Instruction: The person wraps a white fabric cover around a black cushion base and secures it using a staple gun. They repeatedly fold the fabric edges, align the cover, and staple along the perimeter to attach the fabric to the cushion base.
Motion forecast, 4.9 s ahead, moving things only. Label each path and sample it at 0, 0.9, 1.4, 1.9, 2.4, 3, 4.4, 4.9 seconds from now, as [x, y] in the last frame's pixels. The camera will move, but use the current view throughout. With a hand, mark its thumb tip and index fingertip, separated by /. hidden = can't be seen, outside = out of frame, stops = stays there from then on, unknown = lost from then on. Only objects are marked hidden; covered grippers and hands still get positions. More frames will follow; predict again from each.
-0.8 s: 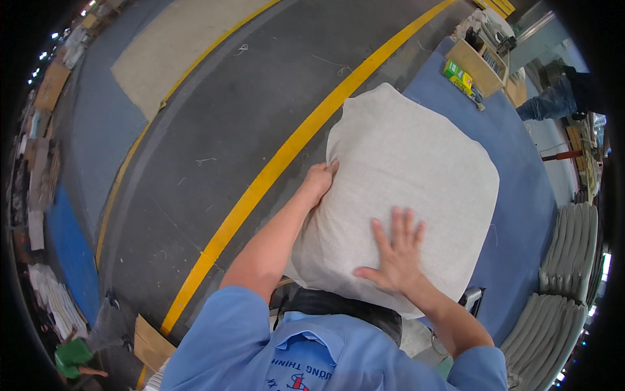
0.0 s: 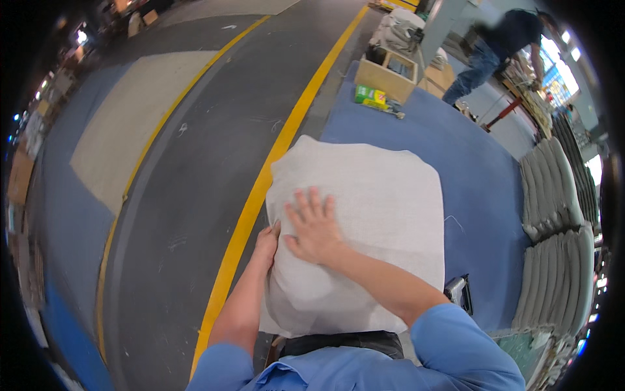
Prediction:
black cushion base with white fabric cover: [356, 237] [341, 238] [323, 187] [390, 234] [377, 244] [372, 240] [381, 251] [375, 241]
pneumatic staple gun: [458, 292] [458, 292] [458, 292] [458, 292] [458, 292] [458, 292] [468, 296] [450, 351]
left hand: [277, 218]/[279, 222] [264, 213]/[274, 214] [174, 232]/[222, 209] [398, 312]/[395, 307] [375, 315]/[380, 310] [367, 325]/[357, 315] [361, 311]/[350, 310] [366, 313]/[356, 311]
right hand: [286, 236]/[288, 202] [422, 235]/[415, 244] [418, 222]/[390, 217] [431, 268]/[419, 252] [382, 329]/[392, 313] [377, 313]/[381, 308] [449, 290]/[455, 287] [439, 354]/[445, 340]

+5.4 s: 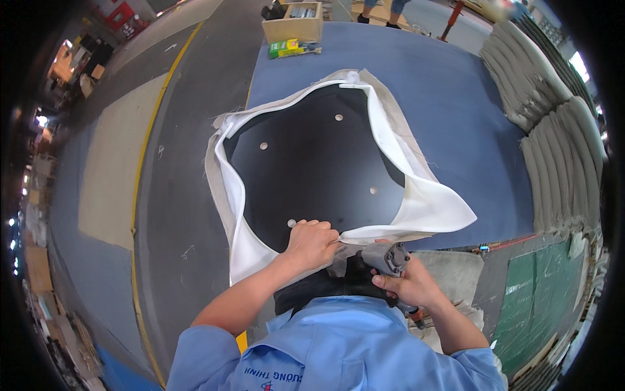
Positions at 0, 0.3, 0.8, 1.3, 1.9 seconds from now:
pneumatic staple gun: [388, 263] [365, 258] [358, 257] [486, 216] [461, 223]
left hand: [340, 244]/[331, 244] [341, 243]/[333, 244] [344, 238]/[332, 241] [314, 221]/[309, 220] [225, 200]/[221, 200]
right hand: [374, 279]/[376, 247] [351, 275]/[360, 242] [346, 273]/[355, 240] [468, 225]/[488, 189] [447, 173]/[448, 161]

